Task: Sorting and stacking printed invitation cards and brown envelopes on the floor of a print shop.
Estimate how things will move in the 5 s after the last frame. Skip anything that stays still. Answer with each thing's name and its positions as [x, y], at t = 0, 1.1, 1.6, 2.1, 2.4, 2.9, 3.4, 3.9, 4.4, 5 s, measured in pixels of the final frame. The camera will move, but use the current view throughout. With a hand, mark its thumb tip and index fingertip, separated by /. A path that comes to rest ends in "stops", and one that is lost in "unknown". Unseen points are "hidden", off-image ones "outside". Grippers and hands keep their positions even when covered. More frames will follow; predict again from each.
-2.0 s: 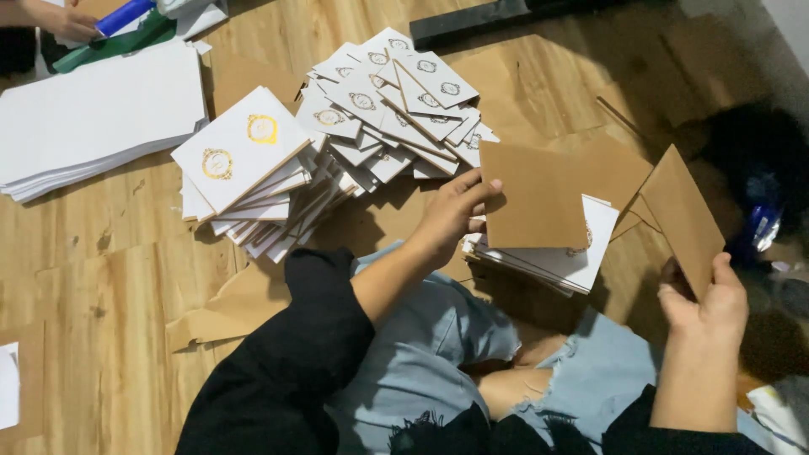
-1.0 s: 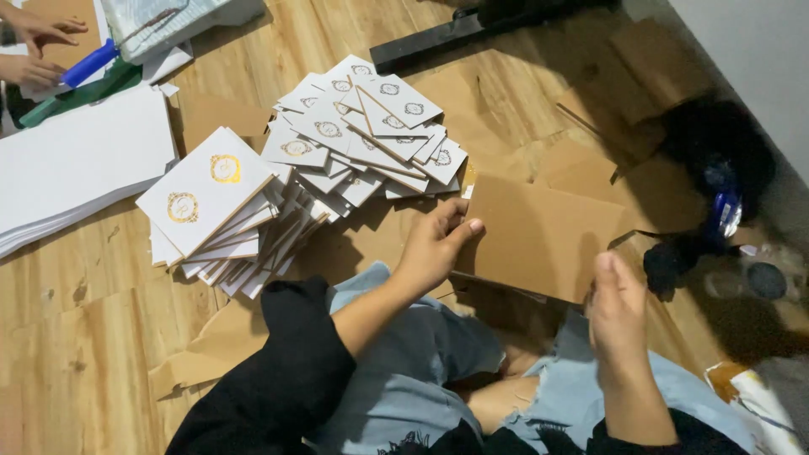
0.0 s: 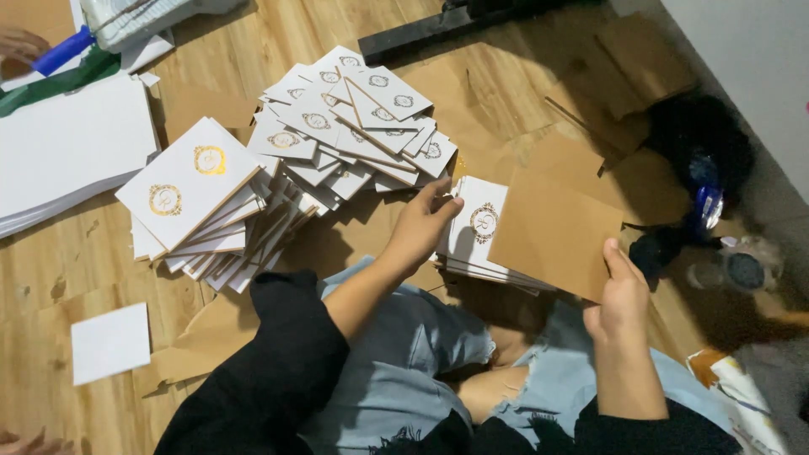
brown cardboard sheet: [556, 236] [497, 230] stops
white sheet with gold monograms: [110, 343] [110, 343] [112, 327] [114, 333] [111, 334] [74, 327] outside [464, 193] [527, 163] [592, 215]
left hand: [461, 199]/[448, 185] [143, 363]/[121, 384] [159, 342]/[126, 337] [156, 351]/[125, 336] [148, 355]/[119, 334] [88, 343]/[32, 333] outside [412, 116]/[361, 5] [412, 124]/[373, 58] [363, 266]/[353, 255]

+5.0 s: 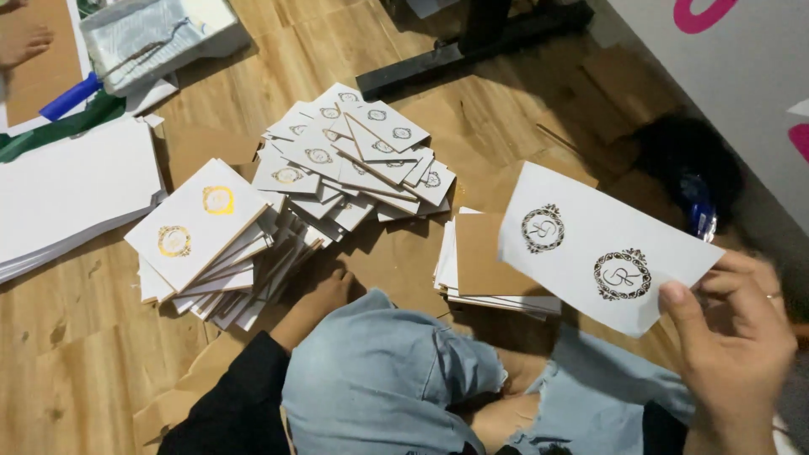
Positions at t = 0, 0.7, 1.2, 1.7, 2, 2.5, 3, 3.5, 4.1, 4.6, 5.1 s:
white sheet with gold monograms: [597, 249] [581, 271] [522, 264] [515, 253] [512, 253] [510, 251] [510, 253] [507, 252] [513, 255] stops
black cloth wad: [659, 274] [659, 274] [659, 274] [659, 274] [659, 274] [659, 274] [659, 274] [659, 274] [659, 274] [651, 260] [481, 263]
left hand: [369, 300]/[358, 288] [491, 224]/[479, 188] [463, 248]/[462, 226] [460, 243]/[461, 223] [460, 242]/[461, 222] [460, 241]/[461, 222] [462, 246]/[461, 226] [466, 287]/[461, 228] [480, 250]/[481, 206] [516, 269]/[522, 222] [414, 184]/[477, 180]
right hand: [671, 283]/[687, 291] [681, 307]/[676, 294] [577, 254]/[576, 263] [563, 241]/[565, 252] [562, 243]/[565, 251] [557, 238]/[562, 250] [554, 240]/[572, 254] [535, 273]/[554, 222] [623, 234]/[640, 235] [638, 263]/[653, 269] [478, 307]/[469, 252]

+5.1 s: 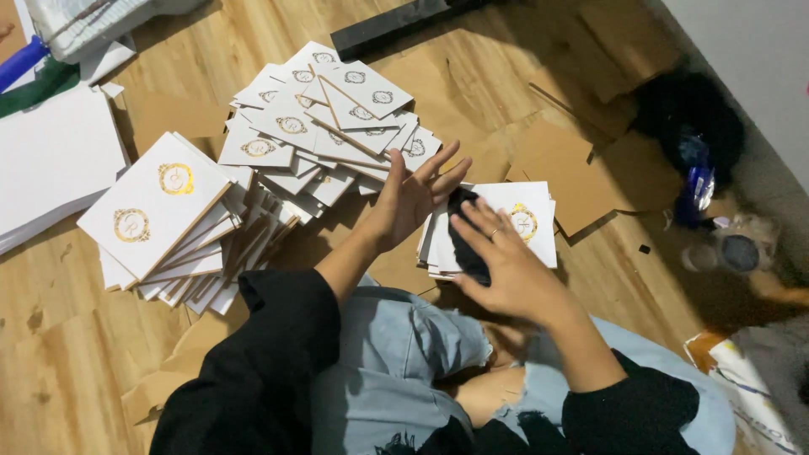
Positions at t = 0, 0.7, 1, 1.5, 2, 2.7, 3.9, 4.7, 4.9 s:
brown cardboard sheet: [579, 187] [579, 187] [579, 187] [579, 187] [579, 187] [584, 182] [483, 237] stops
black cloth wad: [465, 234] [530, 192] [528, 212] [665, 222] [666, 254] stops
left hand: [386, 150]/[459, 144] [439, 180]/[466, 161] [487, 220]/[468, 174] [489, 226]/[474, 172] [490, 285]/[505, 184] [487, 251]/[487, 151] [454, 219]/[451, 158] [285, 399]/[286, 379] [229, 435]/[211, 416]
right hand: [461, 281]/[451, 224] [515, 223]/[512, 180] [514, 241]/[521, 203] [634, 215]/[667, 211] [559, 229]/[613, 191] [569, 210]/[629, 179] [534, 354]/[583, 258] outside/[576, 422] outside/[597, 387]

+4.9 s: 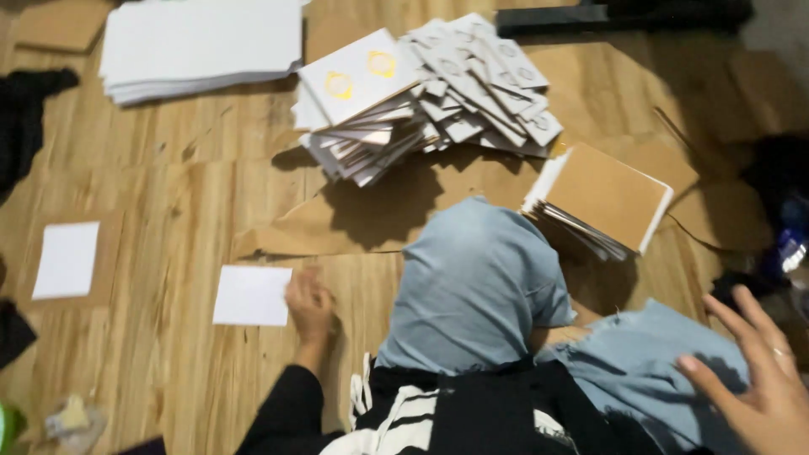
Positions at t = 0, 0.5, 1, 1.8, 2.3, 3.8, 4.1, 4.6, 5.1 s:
white sheet with gold monograms: [252, 296] [252, 296] [222, 290] [658, 195] [711, 217] [607, 204] stops
left hand: [318, 292]/[313, 270] [233, 315]/[189, 314] [193, 296]/[148, 319] [679, 299]/[708, 312] [637, 140]/[633, 77] [565, 177]/[579, 147] stops
right hand: [686, 360]/[706, 298] [661, 322]/[666, 276] [656, 303]/[657, 261] [749, 262]/[731, 269] [726, 256]/[793, 262] [666, 209]/[661, 200] [661, 209]/[656, 201] [662, 206]/[657, 197] [663, 201]/[659, 192]

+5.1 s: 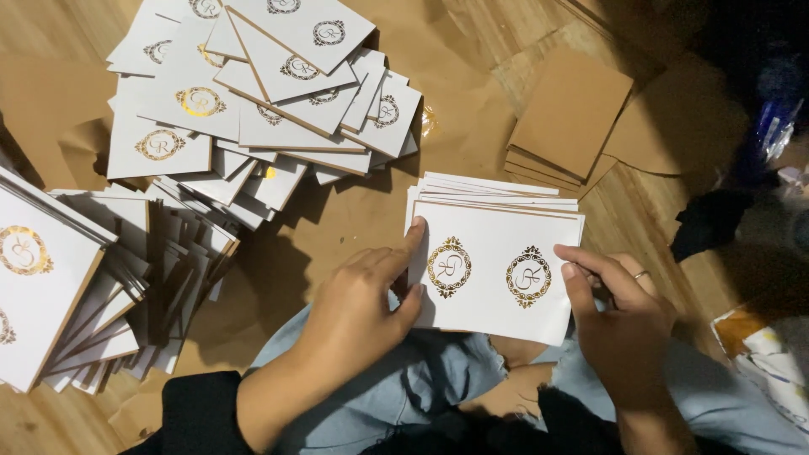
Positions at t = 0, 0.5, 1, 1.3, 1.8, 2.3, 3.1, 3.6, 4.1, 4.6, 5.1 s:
white sheet with gold monograms: [494, 272] [493, 269] [494, 262] [488, 259] [477, 238] [477, 238] [477, 238] [477, 238] [477, 238] [477, 238] hidden
brown cardboard sheet: [571, 111] [571, 111] [571, 111] [571, 111] [571, 111] [571, 111] [571, 111] [573, 113] [588, 98] [520, 227] [486, 276]
left hand: [413, 292]/[421, 224] [412, 289]/[420, 222] [417, 286]/[421, 226] [417, 315]/[425, 227] [413, 298]/[364, 199] [412, 277]/[368, 198] [400, 281]/[363, 209] [399, 278]/[366, 210] [397, 272]/[365, 210] [318, 250]/[320, 188] [260, 337]/[302, 249]
right hand: [571, 267]/[562, 251] [569, 266]/[557, 252] [544, 326]/[560, 248] [555, 343]/[562, 247] [584, 166]/[601, 170] [572, 162]/[587, 171] [578, 164]/[597, 175] [576, 165]/[610, 170] [613, 145]/[643, 145] [689, 248]/[732, 229] outside

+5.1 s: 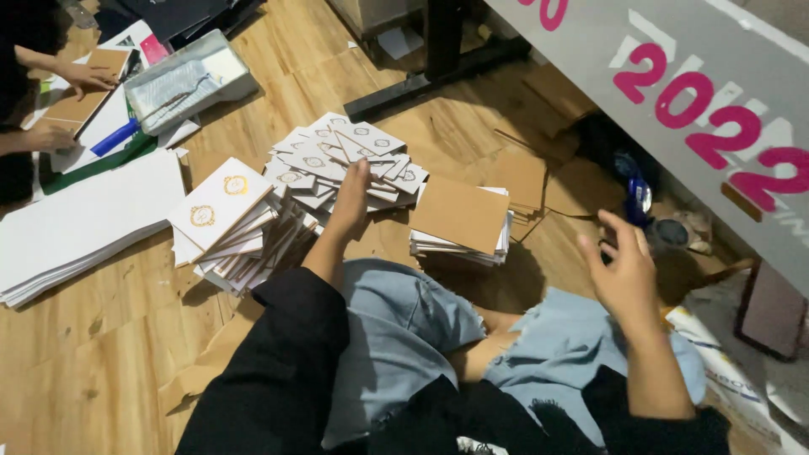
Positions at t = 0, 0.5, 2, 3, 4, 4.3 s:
left hand: [363, 161]/[373, 168] [364, 236]/[364, 212] [416, 195]/[417, 179] [383, 217]/[366, 200] [384, 183]/[384, 171] [395, 173]/[395, 166]
right hand: [583, 239]/[601, 216] [651, 339]/[649, 315] [475, 255]/[468, 180] [531, 248]/[555, 201] [522, 195]/[521, 186] [501, 196]/[493, 191]

